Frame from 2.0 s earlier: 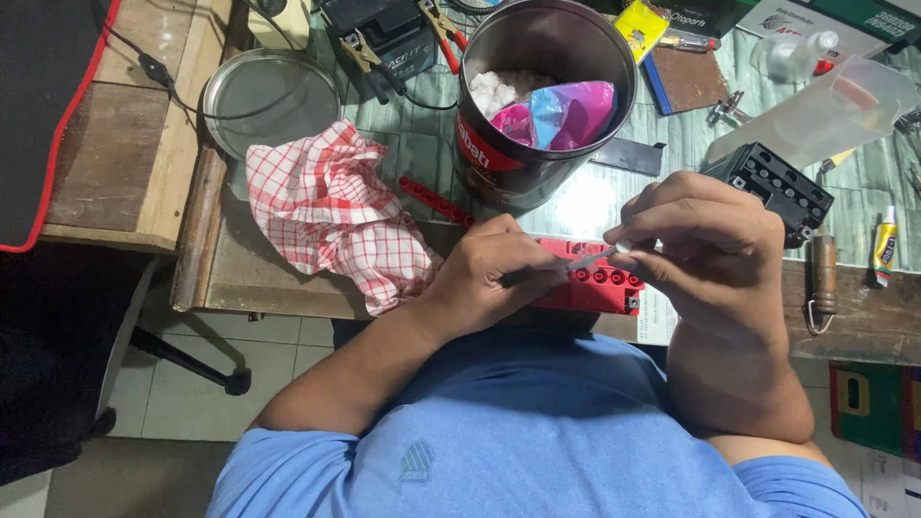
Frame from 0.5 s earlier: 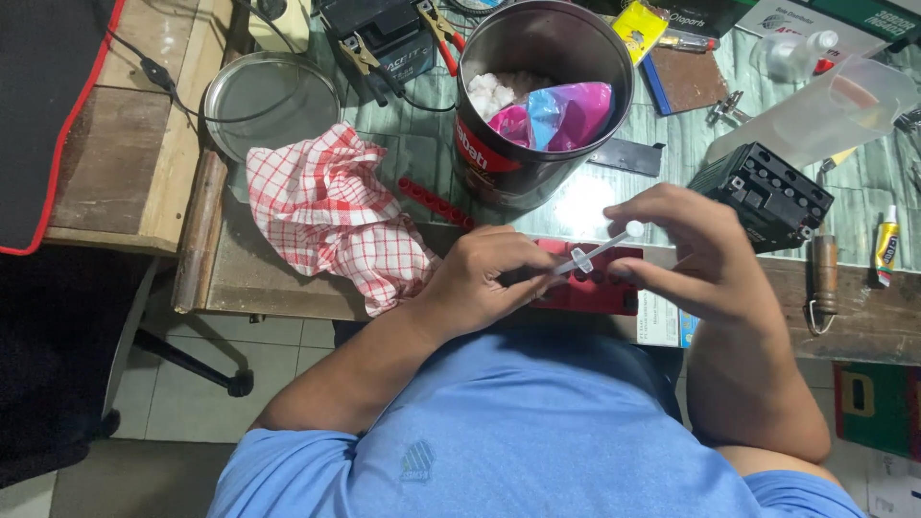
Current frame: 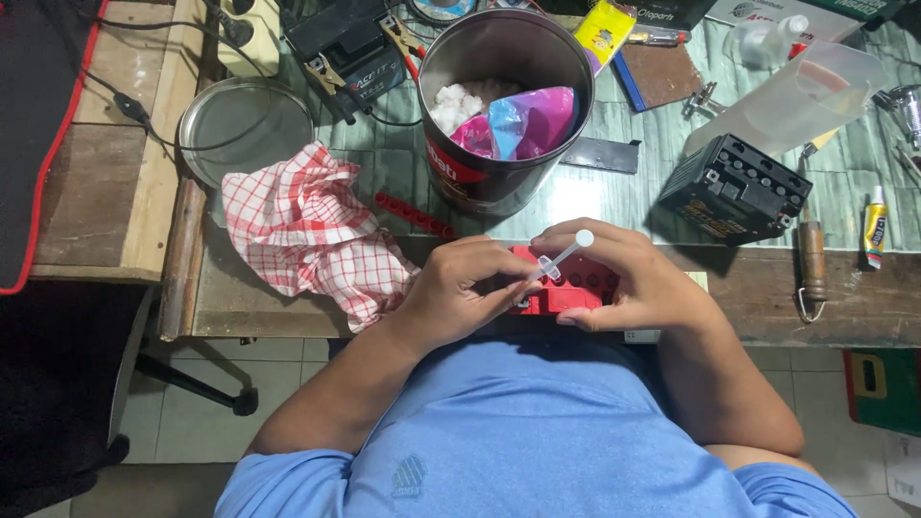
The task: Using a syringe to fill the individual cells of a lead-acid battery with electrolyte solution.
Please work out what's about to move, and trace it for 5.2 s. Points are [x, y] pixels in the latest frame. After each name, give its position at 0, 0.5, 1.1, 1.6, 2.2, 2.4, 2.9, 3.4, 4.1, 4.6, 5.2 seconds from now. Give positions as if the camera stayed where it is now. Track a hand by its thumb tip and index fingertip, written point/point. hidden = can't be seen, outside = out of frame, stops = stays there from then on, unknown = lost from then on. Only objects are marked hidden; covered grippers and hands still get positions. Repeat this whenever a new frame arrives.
right hand: [558, 323]/[537, 249] [572, 324]/[540, 250] [578, 318]/[547, 261] [579, 315]/[555, 265] [574, 297]/[567, 282] [576, 301]/[558, 272] [573, 310]/[559, 274] [572, 311]/[560, 275] [575, 307]/[560, 270] [569, 306]/[558, 269] [567, 306]/[557, 271]

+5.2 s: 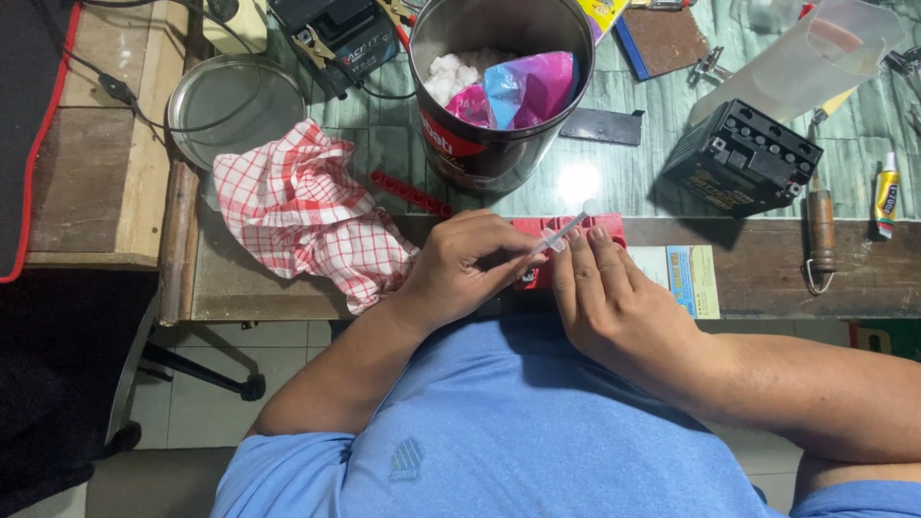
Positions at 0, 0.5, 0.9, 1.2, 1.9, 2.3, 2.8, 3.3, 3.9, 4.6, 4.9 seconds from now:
clear plastic syringe: [555, 239] [558, 244] [557, 244] [558, 246] [557, 248] [557, 244] [554, 243] [588, 230] outside outside outside
left hand: [535, 259]/[548, 249] [542, 266]/[543, 251] [542, 265]/[542, 250] [540, 261]/[547, 252] [536, 259]/[546, 252] [537, 258]/[548, 251] [538, 261]/[534, 256] [534, 267]/[530, 221] [533, 271]/[524, 207] [528, 258]/[512, 194] [525, 256]/[511, 192]
right hand: [567, 281]/[556, 246] [595, 289]/[588, 236] [589, 286]/[580, 266] [585, 286]/[584, 255] [578, 288]/[603, 187] [567, 291]/[599, 185] [542, 263]/[601, 188] [575, 243]/[691, 200] outside outside outside

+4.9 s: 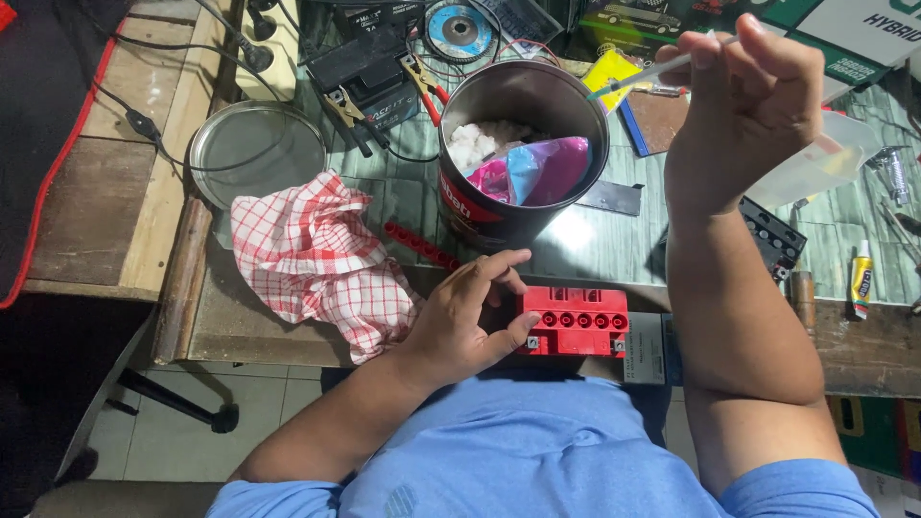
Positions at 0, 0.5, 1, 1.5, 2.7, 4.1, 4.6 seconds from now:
clear plastic syringe: [659, 69] [642, 291] [581, 299] [549, 311] [565, 303] [557, 299] [583, 300]
left hand: [534, 318]/[525, 258] [507, 290]/[527, 262] [505, 289]/[536, 272] [544, 323]/[554, 312] [542, 323]/[542, 313] [548, 330]/[552, 296] [532, 330]/[531, 289]
right hand: [710, 47]/[743, 36] [678, 263]/[722, 245] [581, 303]/[599, 288] [568, 321]/[559, 317] [604, 311]/[626, 267] [553, 323]/[595, 267] [560, 315]/[660, 252]

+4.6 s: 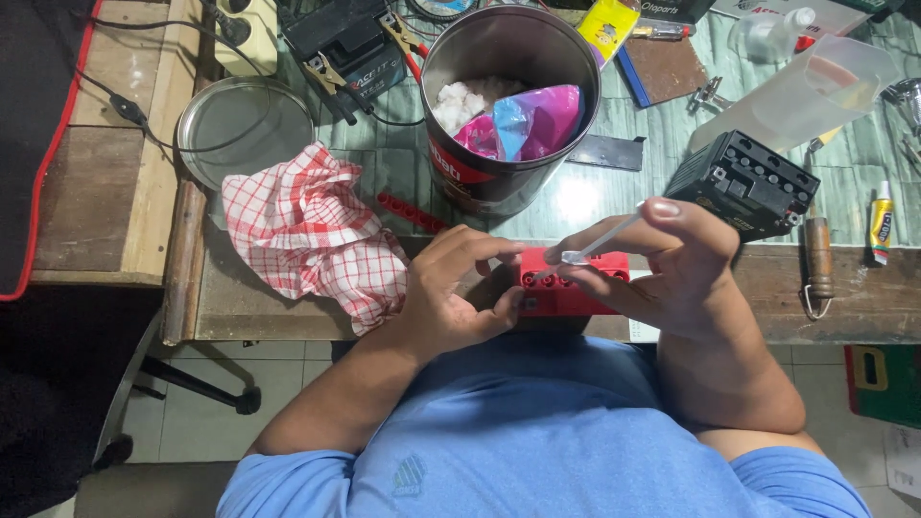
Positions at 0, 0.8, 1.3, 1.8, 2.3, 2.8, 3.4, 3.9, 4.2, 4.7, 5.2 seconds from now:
clear plastic syringe: [576, 256] [543, 11] [523, 20] [603, 214] [552, 259] [542, 261] [540, 260] [544, 259] [550, 263] [543, 262] [541, 267]
left hand: [527, 292]/[524, 250] [509, 287]/[483, 281] [509, 287]/[481, 286] [495, 270]/[483, 275] [509, 281]/[495, 274] [500, 274]/[493, 273] [502, 273]/[495, 270] [507, 276]/[501, 271] [504, 279]/[503, 272] [505, 278]/[507, 269] [536, 280]/[543, 270]
right hand: [556, 275]/[651, 196] [550, 0]/outside outside [624, 199]/[669, 177] [555, 268]/[560, 243] [548, 282]/[542, 262] [543, 286]/[538, 260] [559, 277]/[560, 240] [558, 281]/[552, 241] [549, 279]/[538, 242] [549, 283]/[537, 253]

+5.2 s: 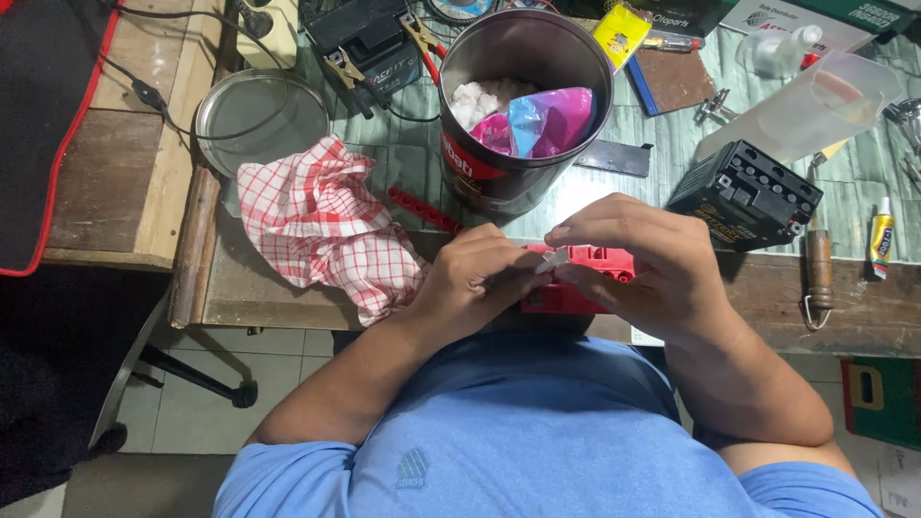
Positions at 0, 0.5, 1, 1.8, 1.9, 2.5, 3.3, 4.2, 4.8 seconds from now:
right hand: [559, 277]/[550, 246] [552, 273]/[571, 247] [578, 262]/[612, 217] [565, 259]/[581, 257] [598, 233]/[623, 234] [561, 273]/[571, 254] [563, 254]/[575, 252] [575, 248]/[587, 243] [586, 236]/[599, 236]

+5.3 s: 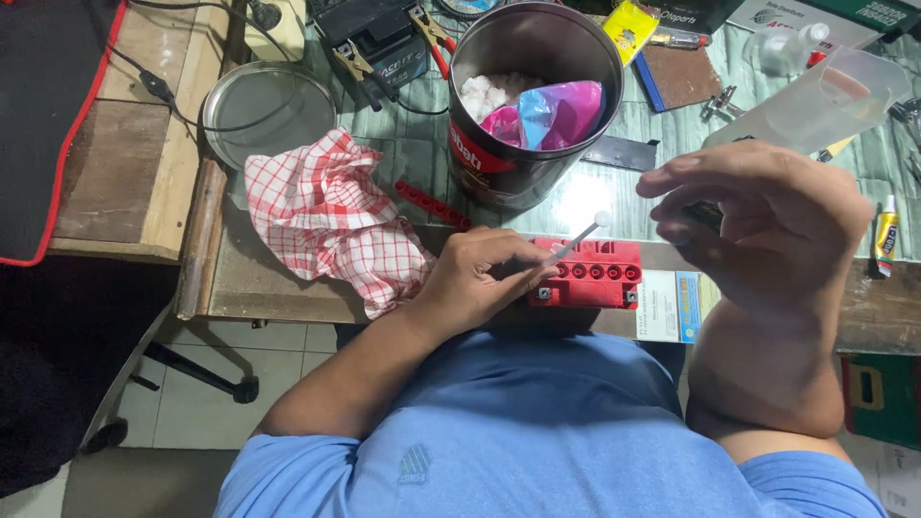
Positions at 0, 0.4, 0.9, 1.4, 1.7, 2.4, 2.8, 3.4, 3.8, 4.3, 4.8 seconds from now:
clear plastic syringe: [561, 252] [564, 251] [565, 251] [563, 252] [564, 251] [578, 253] [726, 197] outside [673, 19] [623, 221] [592, 235]
left hand: [550, 272]/[551, 264] [546, 276]/[548, 258] [551, 274]/[548, 214] [552, 275]/[545, 200] [544, 278]/[531, 200] [542, 299]/[541, 211] [547, 293]/[513, 182] [543, 266]/[532, 199] [542, 267]/[527, 200] [507, 254]/[532, 204] [511, 250]/[540, 211]
right hand: [655, 232]/[678, 168] [636, 264]/[626, 199] [624, 290]/[602, 209] [585, 315]/[582, 202] [546, 300]/[534, 206] [651, 219]/[528, 290] outside/[693, 263] outside/[695, 10] outside/[727, 21] [660, 196]/[626, 193] [612, 210]/[584, 221]

